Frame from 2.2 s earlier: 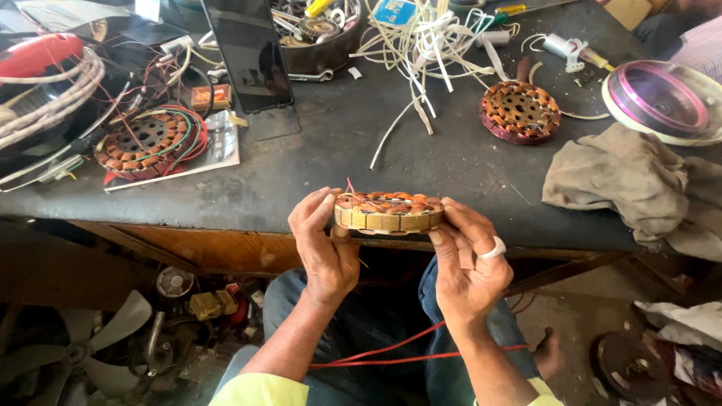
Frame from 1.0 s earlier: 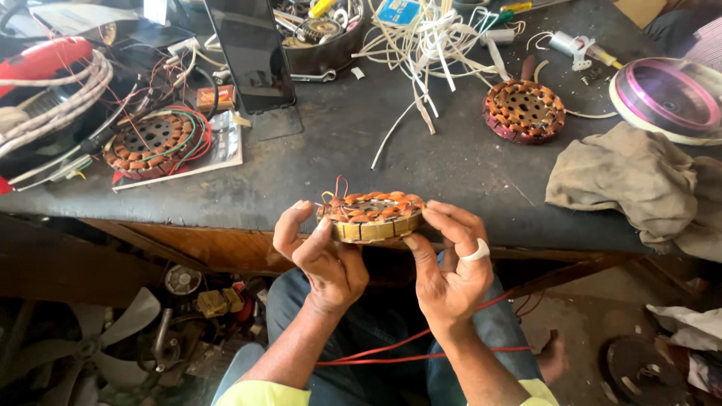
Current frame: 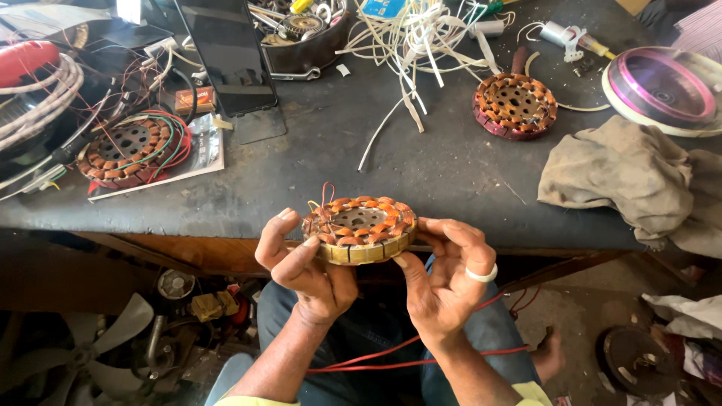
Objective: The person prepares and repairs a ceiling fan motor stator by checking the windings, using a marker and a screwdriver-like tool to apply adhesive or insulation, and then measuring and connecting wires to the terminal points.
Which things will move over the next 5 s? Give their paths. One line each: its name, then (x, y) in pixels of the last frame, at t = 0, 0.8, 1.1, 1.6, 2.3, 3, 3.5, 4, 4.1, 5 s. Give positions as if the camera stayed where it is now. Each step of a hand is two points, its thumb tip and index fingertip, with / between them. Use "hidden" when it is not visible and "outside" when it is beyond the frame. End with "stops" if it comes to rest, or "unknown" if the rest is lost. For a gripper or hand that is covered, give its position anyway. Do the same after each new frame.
copper-wound fan stator with yellow rim: (360, 229) (363, 177) (363, 166) (362, 162) (369, 166) (362, 169) (361, 174) (367, 175) (368, 175) (374, 171)
left hand: (331, 244)/(307, 244) (342, 184)/(319, 146) (355, 166)/(330, 129) (357, 165)/(336, 126) (363, 173)/(347, 131) (360, 177)/(351, 128) (358, 181)/(352, 134) (363, 182)/(357, 134) (361, 181)/(357, 134) (353, 202)/(350, 112)
right hand: (396, 255)/(445, 231) (401, 171)/(411, 154) (400, 169)/(415, 143) (380, 179)/(420, 134) (386, 179)/(391, 149) (378, 180)/(370, 151) (379, 190)/(397, 166) (382, 192)/(414, 172) (383, 191)/(416, 171) (392, 187)/(405, 151)

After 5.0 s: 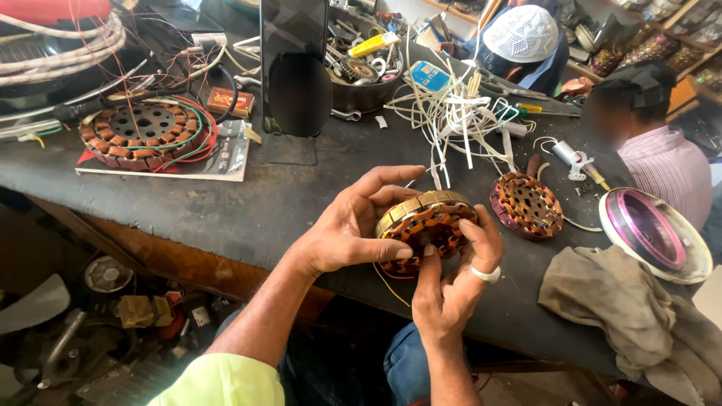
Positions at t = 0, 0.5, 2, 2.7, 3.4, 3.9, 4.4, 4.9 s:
copper-wound fan stator with yellow rim: (428, 231) (417, 232) (406, 222) (378, 217) (431, 214) (433, 213) stops
left hand: (405, 257)/(419, 169) (402, 247)/(411, 167) (361, 188)/(375, 172) (337, 167)/(363, 165) (382, 195)/(386, 180) (385, 203)/(384, 183) (407, 211)/(404, 183) (406, 210)/(401, 186)
right hand: (431, 248)/(466, 222) (426, 248)/(486, 232) (423, 252)/(464, 236) (399, 281)/(490, 232) (458, 241)/(484, 230) (452, 237)/(471, 223) (447, 244)/(468, 214) (449, 261)/(463, 218)

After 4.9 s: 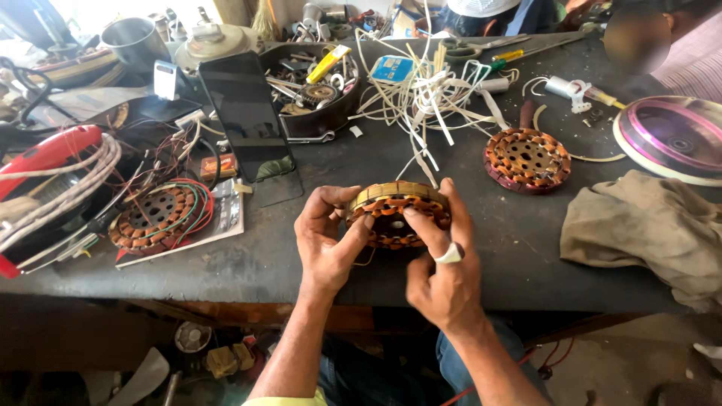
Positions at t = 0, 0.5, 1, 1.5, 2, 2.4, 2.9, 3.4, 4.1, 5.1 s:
copper-wound fan stator with yellow rim: (397, 214) (398, 213) (398, 211) (417, 221) (408, 222) (400, 217) (405, 211) (421, 221) (401, 218) (384, 219)
left hand: (369, 217)/(356, 196) (367, 216)/(355, 194) (368, 215)/(356, 192) (382, 228)/(365, 210) (390, 224)/(380, 185) (372, 215)/(364, 188) (374, 213)/(365, 183) (398, 236)/(375, 212) (382, 221)/(370, 194) (373, 217)/(356, 183)
right hand: (428, 253)/(413, 210) (427, 240)/(458, 196) (431, 228)/(452, 192) (450, 232)/(496, 205) (436, 237)/(490, 205) (440, 243)/(480, 206) (449, 231)/(480, 211) (468, 228)/(513, 216) (428, 240)/(463, 216) (417, 277)/(466, 225)

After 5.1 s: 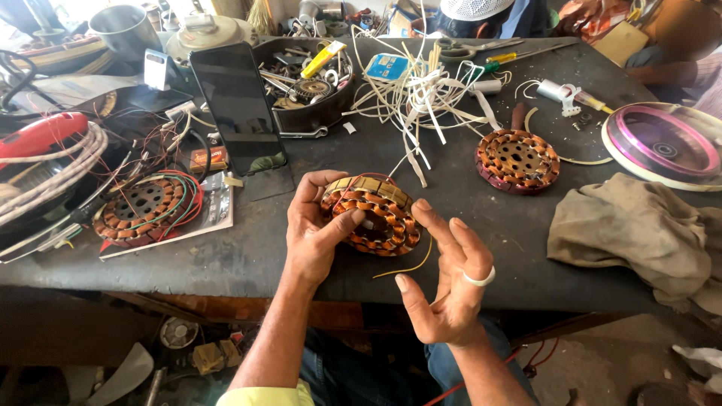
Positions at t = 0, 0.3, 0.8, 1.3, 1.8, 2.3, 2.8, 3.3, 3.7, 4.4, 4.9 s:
copper-wound fan stator with yellow rim: (371, 215) (370, 215) (366, 215) (366, 215) (366, 213) (373, 217) (366, 214) (346, 211) (339, 204) stops
left hand: (361, 213)/(344, 178) (357, 212)/(340, 182) (356, 212)/(338, 186) (355, 213)/(335, 191) (356, 212)/(330, 195) (373, 237)/(342, 212) (357, 216)/(342, 194) (321, 197)/(328, 173) (309, 190)/(316, 169) (314, 185)/(312, 177) (318, 187)/(312, 179)
right hand: (403, 274)/(453, 223) (399, 267)/(430, 219) (387, 264)/(405, 217) (407, 259)/(397, 216) (398, 256)/(422, 210) (398, 258)/(422, 209) (400, 265)/(429, 204) (393, 270)/(427, 204) (381, 276)/(420, 207) (383, 272)/(414, 205) (391, 270)/(421, 204)

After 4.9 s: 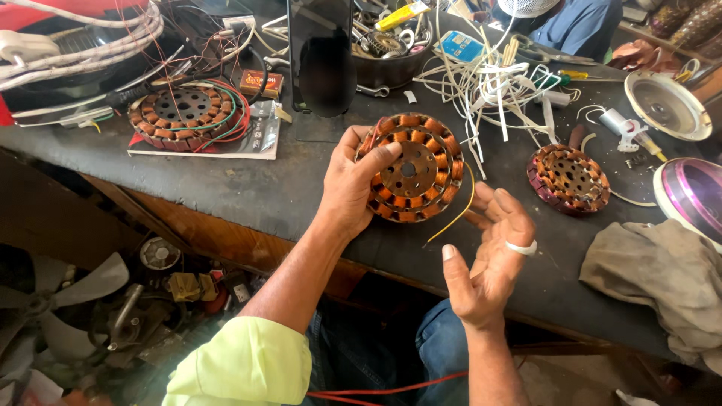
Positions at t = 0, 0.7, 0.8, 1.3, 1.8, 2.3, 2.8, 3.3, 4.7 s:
copper-wound fan stator with yellow rim: (410, 168) (469, 191) (462, 181) (426, 174) (433, 177) (493, 213) (476, 217) (468, 210) (464, 223)
left hand: (393, 147)/(384, 137) (472, 211)/(465, 169) (459, 201)/(448, 164) (426, 169)/(408, 139) (429, 193)/(423, 158) (530, 236)/(491, 202) (471, 213)/(471, 171) (457, 208)/(448, 170) (435, 236)/(448, 229)
right hand: (449, 249)/(504, 194) (461, 246)/(501, 191) (470, 243)/(518, 203) (472, 235)/(504, 195) (486, 235)/(514, 201) (490, 248)/(524, 204) (523, 226)/(519, 198) (493, 228)/(527, 206) (469, 233)/(516, 246)

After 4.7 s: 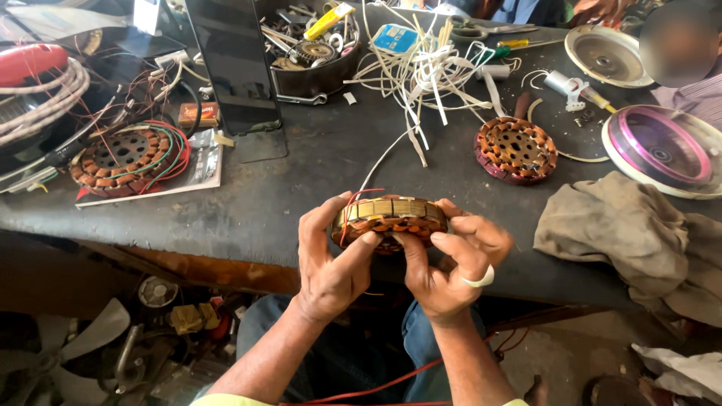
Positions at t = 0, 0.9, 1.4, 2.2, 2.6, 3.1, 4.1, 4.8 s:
copper-wound fan stator with yellow rim: (390, 222) (388, 225) (386, 223) (393, 212) (393, 207) (397, 206) (394, 220) (382, 209)
left hand: (370, 238)/(369, 232) (368, 238)/(378, 228) (370, 242)/(368, 238) (391, 223)/(388, 181) (390, 212)/(393, 183) (385, 219)/(397, 188) (376, 235)/(394, 203) (375, 216)/(384, 182)
right hand: (399, 230)/(440, 236) (407, 228)/(418, 231) (409, 226)/(437, 228) (412, 219)/(447, 211) (412, 217)/(448, 207) (410, 212)/(424, 204) (404, 232)/(413, 228) (432, 236)/(444, 217)

